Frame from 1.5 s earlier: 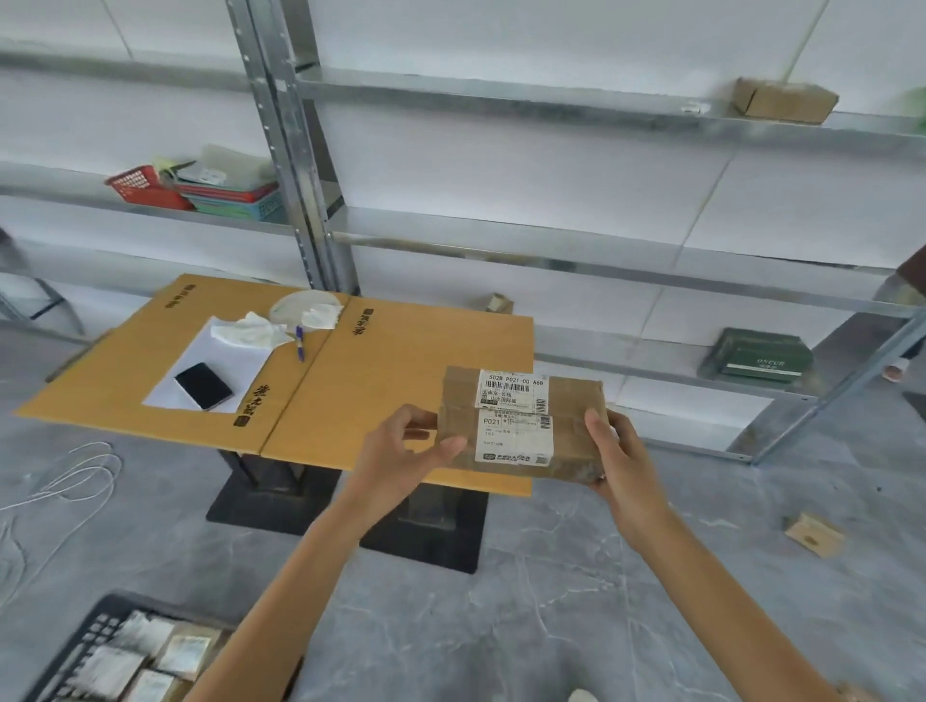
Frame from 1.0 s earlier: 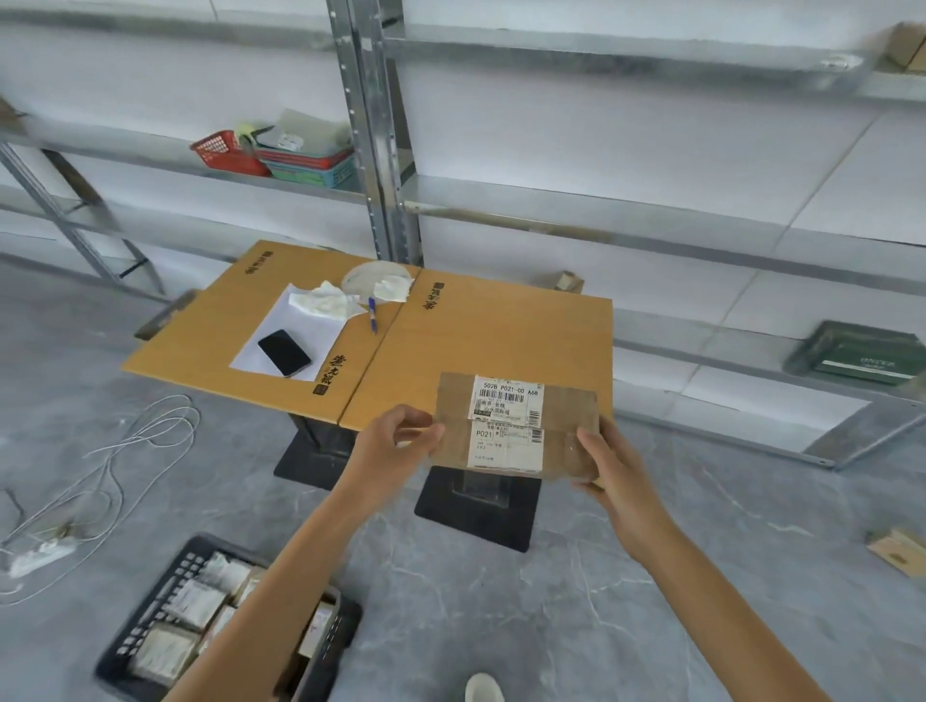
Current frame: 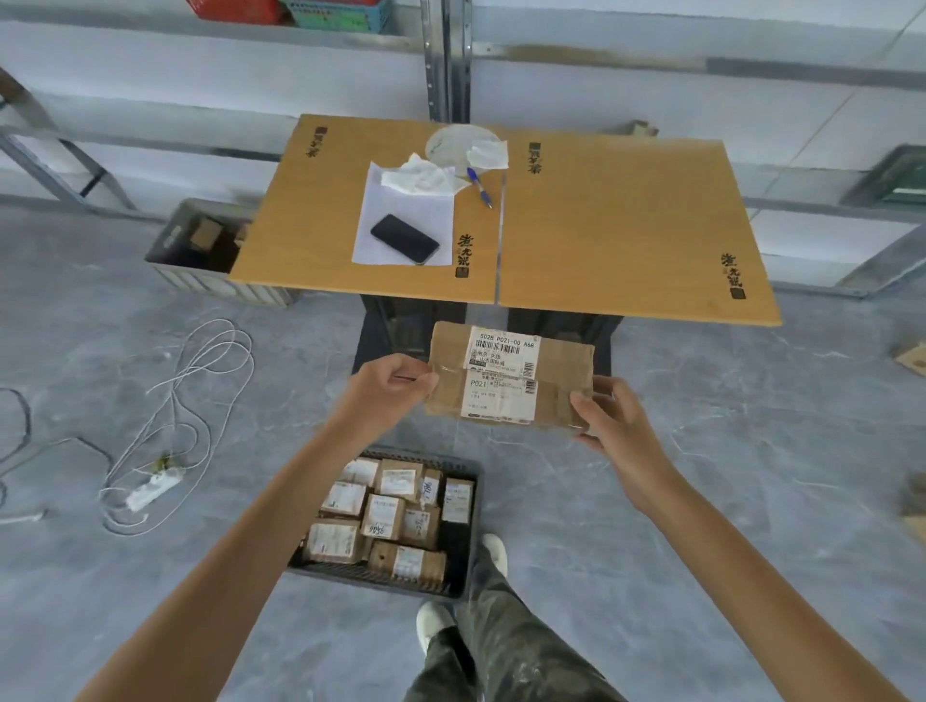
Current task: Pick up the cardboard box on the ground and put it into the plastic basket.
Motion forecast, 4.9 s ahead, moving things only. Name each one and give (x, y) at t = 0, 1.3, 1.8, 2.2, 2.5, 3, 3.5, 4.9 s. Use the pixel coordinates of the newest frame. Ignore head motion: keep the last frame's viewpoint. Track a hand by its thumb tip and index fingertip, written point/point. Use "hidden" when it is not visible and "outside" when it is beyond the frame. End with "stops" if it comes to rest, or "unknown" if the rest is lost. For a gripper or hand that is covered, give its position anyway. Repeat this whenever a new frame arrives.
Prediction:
long cardboard box with white shipping label: (509, 376) (429, 516) (431, 527) (430, 522) (429, 527) (429, 527) hidden hidden
left hand: (437, 377)/(434, 374) (400, 527)/(403, 506) (406, 555)/(415, 523) (406, 542)/(410, 526) (396, 487)/(404, 476) (359, 328)/(365, 301) (589, 285)/(601, 186) outside
right hand: (572, 392)/(577, 381) (435, 524)/(464, 507) (445, 536)/(464, 523) (447, 531)/(456, 521) (451, 502)/(452, 499) (470, 335)/(470, 317) (776, 367)/(788, 327) outside

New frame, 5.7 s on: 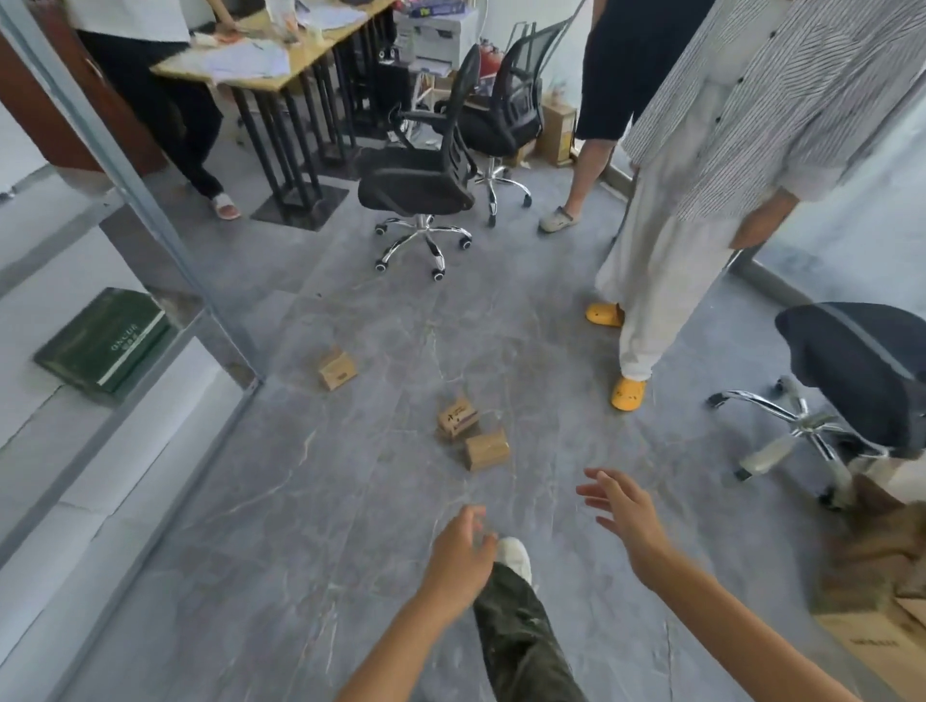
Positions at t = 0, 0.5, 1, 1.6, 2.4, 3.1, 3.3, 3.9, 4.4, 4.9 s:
plain cardboard box with white triangular scrap: (488, 450) (488, 450) (487, 450) (461, 381) (75, 493) hidden hidden hidden hidden hidden
left hand: (490, 529)/(485, 510) (459, 472)/(457, 476) (483, 460)/(472, 453) (434, 396)/(423, 382) outside unknown
right hand: (599, 473)/(582, 473) (542, 445)/(539, 452) (493, 446)/(502, 453) (494, 366)/(484, 354) (127, 517)/(146, 386) unknown

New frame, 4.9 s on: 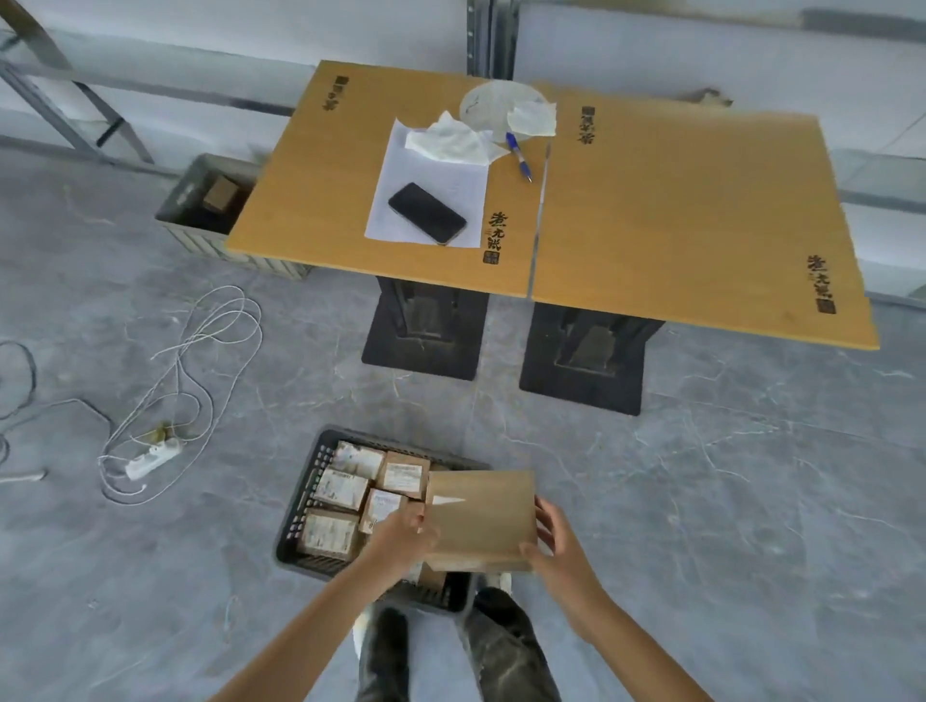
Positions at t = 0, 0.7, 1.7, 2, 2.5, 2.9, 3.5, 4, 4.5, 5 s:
plain cardboard box with white triangular scrap: (480, 520) (439, 489) (459, 489) stops
left hand: (436, 527)/(439, 515) (409, 507)/(419, 485) (411, 472)/(421, 463) (390, 419)/(399, 396) (413, 295)/(429, 208) (809, 478)/(847, 369) outside outside outside outside
right hand: (516, 540)/(526, 495) (443, 505)/(470, 487) (484, 494)/(483, 476) (486, 442)/(485, 419) (609, 397)/(621, 332) outside outside outside outside outside

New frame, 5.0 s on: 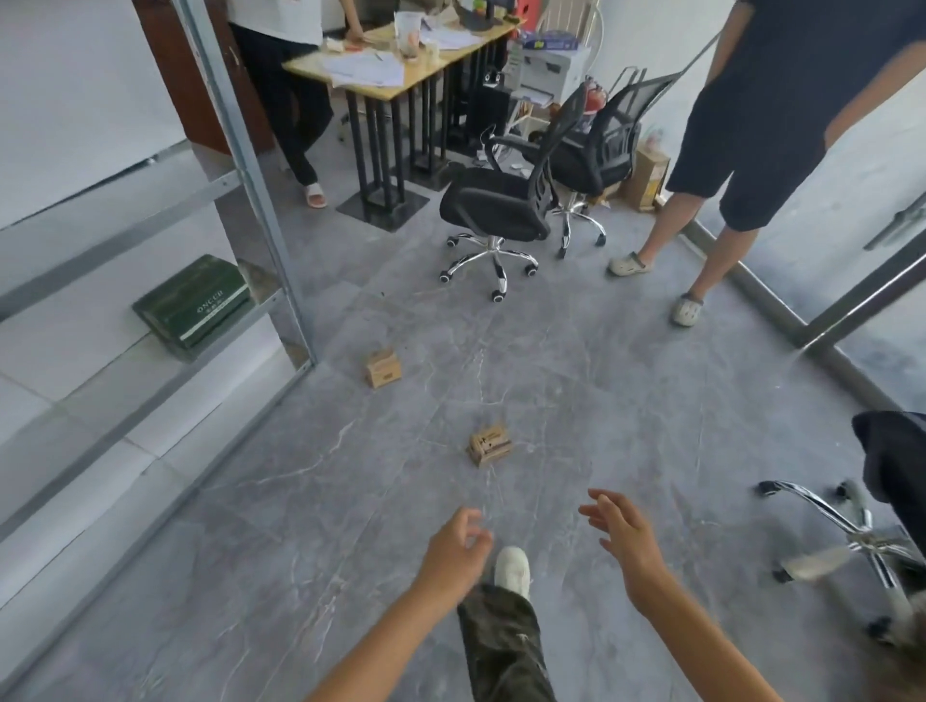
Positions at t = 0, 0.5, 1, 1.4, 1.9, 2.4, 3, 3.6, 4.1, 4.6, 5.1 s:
cardboard box with purple stripe and black logo: (491, 444) (491, 444) (490, 442) (483, 402) (419, 280) (108, 528) hidden hidden hidden hidden hidden
left hand: (487, 535)/(484, 519) (506, 440)/(508, 443) (485, 452)/(481, 449) (474, 411)/(465, 405) (415, 278)/(385, 284) (45, 685)/outside unknown
right hand: (601, 499)/(586, 496) (553, 414)/(547, 415) (502, 442)/(505, 443) (499, 400)/(501, 397) (456, 286)/(456, 268) (215, 556)/(206, 508) unknown

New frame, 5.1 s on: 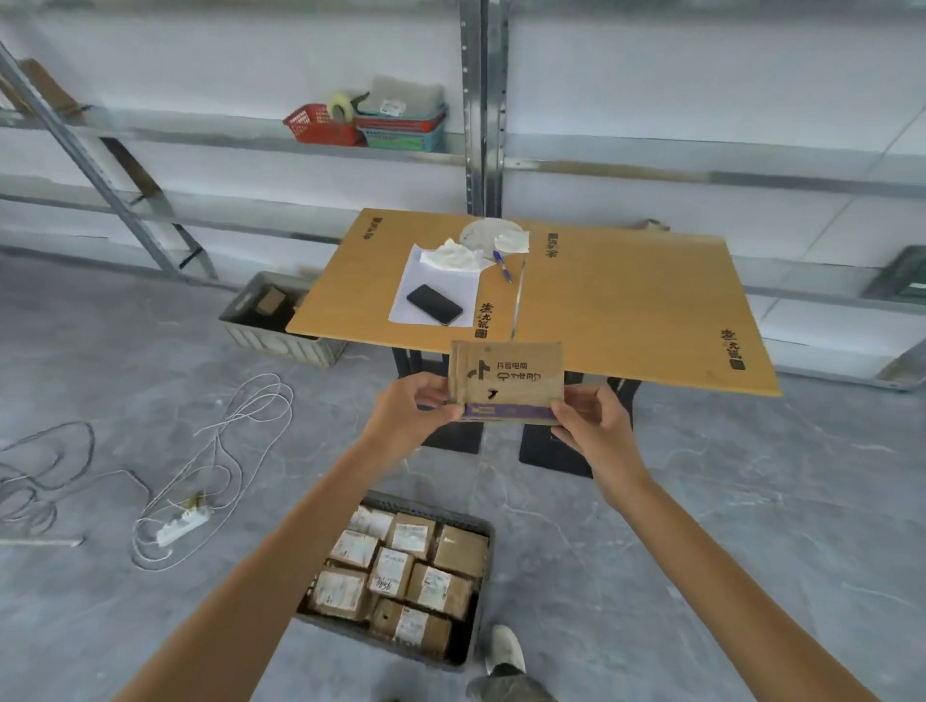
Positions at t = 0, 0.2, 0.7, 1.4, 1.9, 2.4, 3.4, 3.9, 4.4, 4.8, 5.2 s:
cardboard box with purple stripe and black logo: (506, 381) (475, 399) (415, 444) (401, 586) (392, 614) (397, 615) (421, 639) (425, 540) (432, 570) (436, 596) (435, 631)
left hand: (463, 406)/(455, 387) (428, 412)/(430, 397) (370, 448)/(379, 441) (374, 588)/(381, 583) (356, 624)/(358, 619) (375, 603)/(374, 611) (393, 651)/(397, 654) (414, 532)/(410, 530) (415, 583)/(413, 576) (415, 611)/(417, 601) (413, 627)/(425, 599)
right hand: (553, 400)/(560, 393) (517, 423)/(526, 419) (442, 473)/(457, 465) (414, 599)/(424, 596) (403, 633)/(423, 619) (414, 617)/(423, 619) (430, 654)/(444, 656) (432, 535)/(444, 534) (444, 544)/(453, 545) (438, 583)/(453, 558) (433, 651)/(447, 616)

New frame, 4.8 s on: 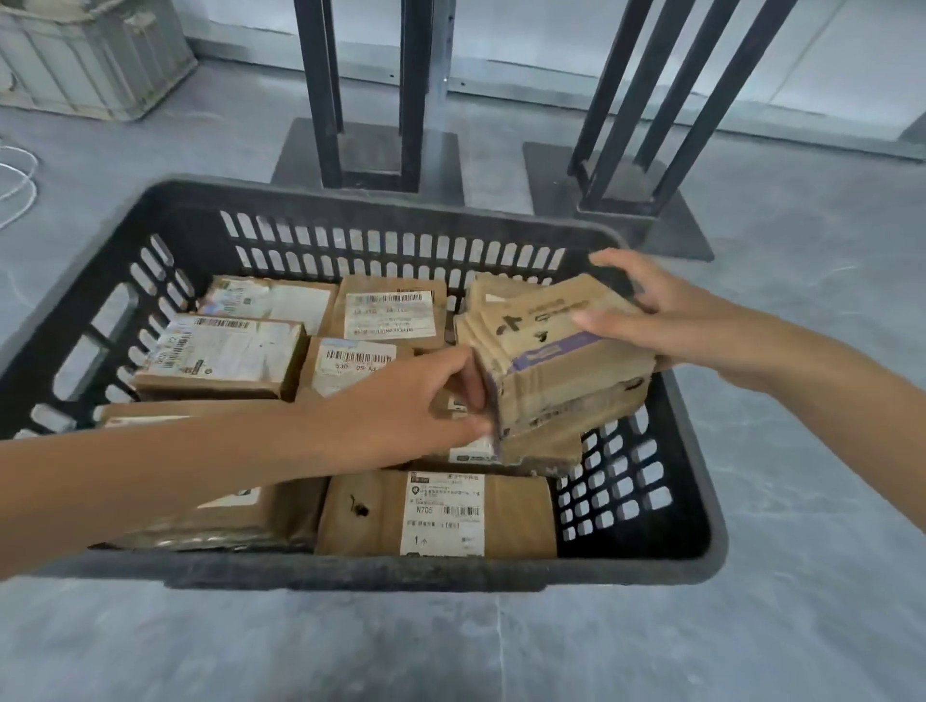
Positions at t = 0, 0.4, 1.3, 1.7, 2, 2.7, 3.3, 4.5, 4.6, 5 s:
cardboard box with purple stripe and black logo: (557, 365) (558, 484) (587, 404) (519, 431) (497, 485) (477, 479) (464, 496) (556, 503) stops
left hand: (496, 426)/(491, 400) (483, 490)/(492, 412) (386, 512)/(465, 491) (398, 510)/(440, 496) (364, 544)/(380, 521) (382, 439)/(393, 461) (413, 443)/(384, 471) (443, 88)/(399, 120) outside/(359, 4) unknown
right hand: (569, 313)/(573, 264) (580, 539)/(569, 442) (599, 450)/(569, 343) (530, 475)/(509, 362) (509, 529)/(482, 416) (484, 539)/(446, 406) (444, 527)/(400, 427) (525, 88)/(548, 129) outside/(609, 17) unknown

